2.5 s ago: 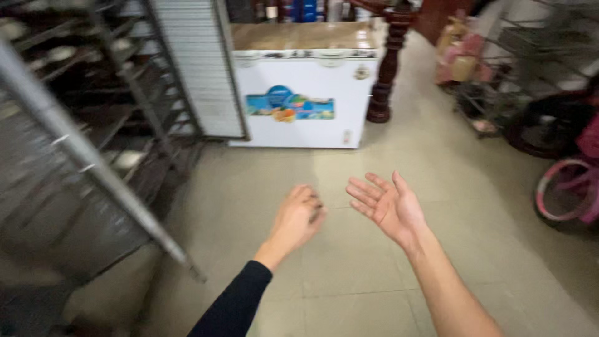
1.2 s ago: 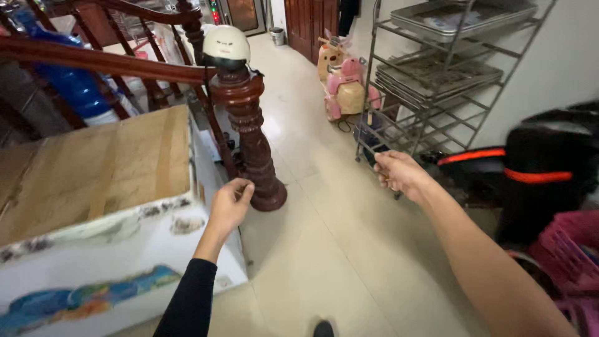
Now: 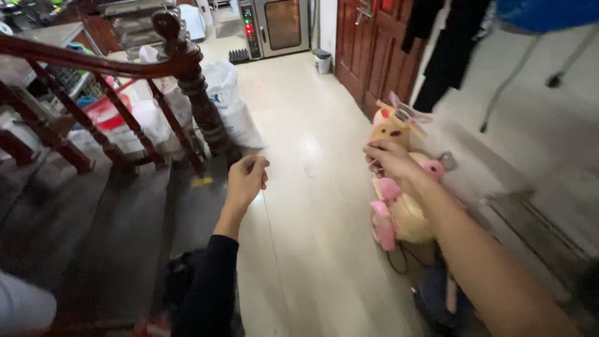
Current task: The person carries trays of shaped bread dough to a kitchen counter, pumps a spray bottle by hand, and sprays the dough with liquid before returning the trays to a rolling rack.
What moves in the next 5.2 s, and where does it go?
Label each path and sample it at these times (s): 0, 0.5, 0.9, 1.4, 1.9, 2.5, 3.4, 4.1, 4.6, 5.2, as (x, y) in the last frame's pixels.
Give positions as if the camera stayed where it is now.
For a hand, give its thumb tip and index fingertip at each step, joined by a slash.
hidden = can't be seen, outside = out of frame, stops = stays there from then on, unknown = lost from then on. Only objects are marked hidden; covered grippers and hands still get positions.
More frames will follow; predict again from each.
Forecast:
metal rolling tray rack: (140, 33) (140, 33) (140, 33) (140, 33) (140, 33) (140, 33) (171, 47) (165, 44) (157, 46) (151, 50)
perforated metal tray of dough loaves: hidden hidden outside outside outside outside (114, 26) stops
perforated metal tray of dough loaves: hidden hidden (137, 9) (137, 9) (137, 9) (137, 9) (163, 34) (155, 5) outside outside
left hand: (264, 159)/(269, 164) (282, 105)/(281, 110) (224, 82)/(225, 88) (212, 27)/(213, 33) (167, 16)/(169, 25) (138, 11)/(139, 17) (129, 55)/(126, 62) (161, 40)/(159, 46) (170, 36)/(169, 42) (167, 25)/(167, 32)
right hand: (365, 150)/(365, 152) (398, 96)/(397, 103) (312, 57)/(312, 63) (277, 21)/(277, 25) outside/(227, 4) outside (149, 21)/(150, 27) (127, 19)/(128, 25) (107, 20)/(103, 25) (91, 32)/(88, 38)

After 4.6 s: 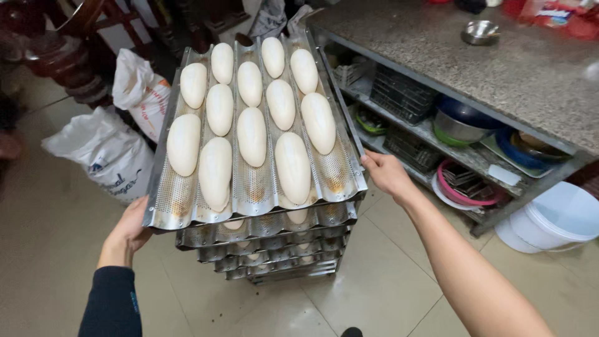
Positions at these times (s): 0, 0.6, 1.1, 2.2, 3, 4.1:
metal rolling tray rack: (276, 239) (295, 232) (292, 225) (278, 229) hidden hidden
perforated metal tray of dough loaves: (251, 124) (245, 118) (241, 121) (277, 105) outside hidden
perforated metal tray of dough loaves: (267, 223) (336, 196) (346, 185) (346, 185) hidden hidden
left hand: (156, 193)/(169, 195) (166, 208)/(177, 206) (143, 194)/(142, 200) (181, 152)/(194, 170) (566, 206)/(557, 223) outside
right hand: (363, 157)/(360, 149) (354, 126)/(348, 122) (341, 103)/(338, 106) (385, 90)/(374, 115) outside unknown

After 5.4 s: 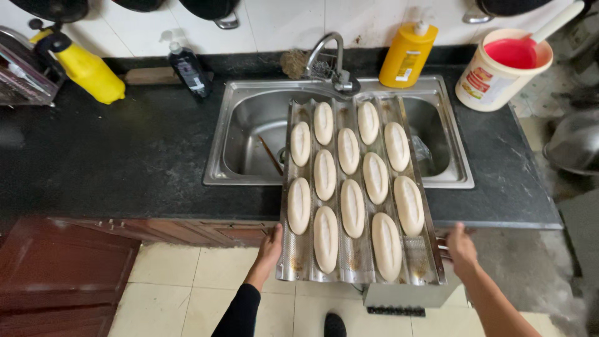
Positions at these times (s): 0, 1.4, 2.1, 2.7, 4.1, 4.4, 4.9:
perforated metal tray of dough loaves: (352, 192) hidden hidden (372, 173) stops
yellow pump spray bottle: (86, 69) (65, 70) (93, 98) (116, 147) (116, 143) (119, 139) (108, 137)
left hand: (279, 224)/(280, 226) outside outside (68, 90)/(77, 92) (118, 82)/(111, 100) (114, 66)/(107, 82) (103, 73)/(94, 97)
right hand: (459, 223)/(447, 241) (28, 72)/(64, 65) (69, 81)/(79, 92) (124, 141)/(137, 151) (104, 135)/(123, 141) (109, 133)/(128, 140) (100, 143)/(124, 150)

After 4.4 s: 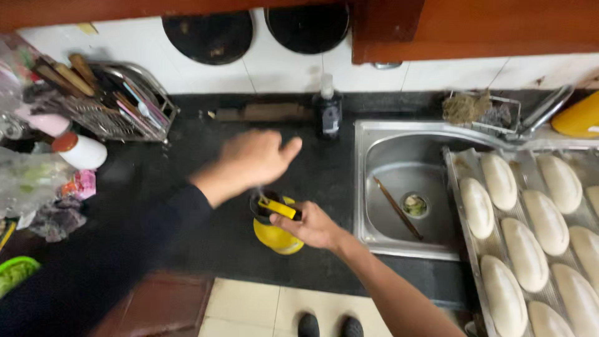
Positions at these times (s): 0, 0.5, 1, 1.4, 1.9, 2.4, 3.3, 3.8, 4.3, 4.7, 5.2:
yellow pump spray bottle: (279, 225) (274, 227) (276, 228) (276, 221) (283, 226) (369, 277) outside outside outside outside outside
left hand: (298, 143)/(274, 156) (291, 156)/(269, 182) (295, 145)/(273, 163) (298, 127)/(276, 132) (303, 157)/(291, 146) (317, 156)/(310, 166) (479, 249)/(474, 230) (478, 265)/(469, 245) (500, 318)/(487, 295) outside outside
right hand: (272, 221)/(280, 220) (268, 238)/(280, 235) (270, 228)/(277, 228) (270, 232)/(280, 229) (276, 234)/(277, 229) (408, 257)/(381, 265) outside outside outside outside outside

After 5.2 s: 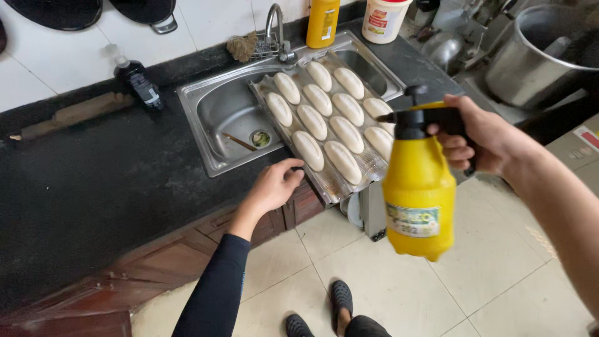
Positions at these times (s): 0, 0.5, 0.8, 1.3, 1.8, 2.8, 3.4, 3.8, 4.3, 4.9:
perforated metal tray of dough loaves: (339, 126) (339, 126) (339, 126) (339, 126) (339, 126) (339, 126) (328, 144) (365, 156) (548, 239) outside
yellow pump spray bottle: (419, 185) (449, 183) (312, 157) (151, 144) (116, 148) (116, 150) (116, 150) (116, 150) hidden hidden
left hand: (303, 172)/(302, 162) (299, 158)/(298, 151) (229, 164)/(226, 155) (98, 215)/(94, 205) (87, 193)/(87, 184) (282, 167)/(278, 177) (276, 192)/(277, 203) (288, 188)/(283, 196) (409, 200)/(393, 217) outside
right hand: (449, 96)/(438, 130) (452, 105)/(445, 138) (315, 75)/(314, 117) (126, 118)/(133, 123) (95, 143)/(105, 143) (412, 117)/(410, 125) (399, 141)/(398, 160) (452, 173)/(441, 191) outside outside

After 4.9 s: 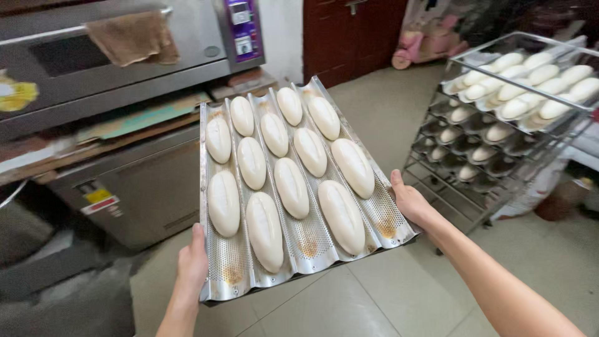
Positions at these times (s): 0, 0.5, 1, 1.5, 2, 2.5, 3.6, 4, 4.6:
perforated metal tray of dough loaves: (288, 178) (418, 80) (502, 49) (546, 62) (545, 68) (539, 50) stops
perforated metal tray of dough loaves: (524, 86) (524, 86) (524, 86) (524, 86) (524, 86) (524, 86) (476, 117) (448, 127) (388, 170)
left hand: (197, 228)/(211, 240) (333, 91)/(328, 114) (423, 49)/(409, 72) (466, 61)/(452, 82) (466, 67)/(450, 88) (441, 53)/(439, 66) (403, 107)/(399, 122) (375, 116)/(369, 136) (337, 137)/(327, 160)
right hand: (395, 172)/(386, 196) (514, 130)/(486, 153) (589, 123)/(553, 147) outside/(589, 166) outside/(585, 177) outside (530, 206)/(502, 218) (502, 213)/(478, 225) (439, 305)/(413, 304)

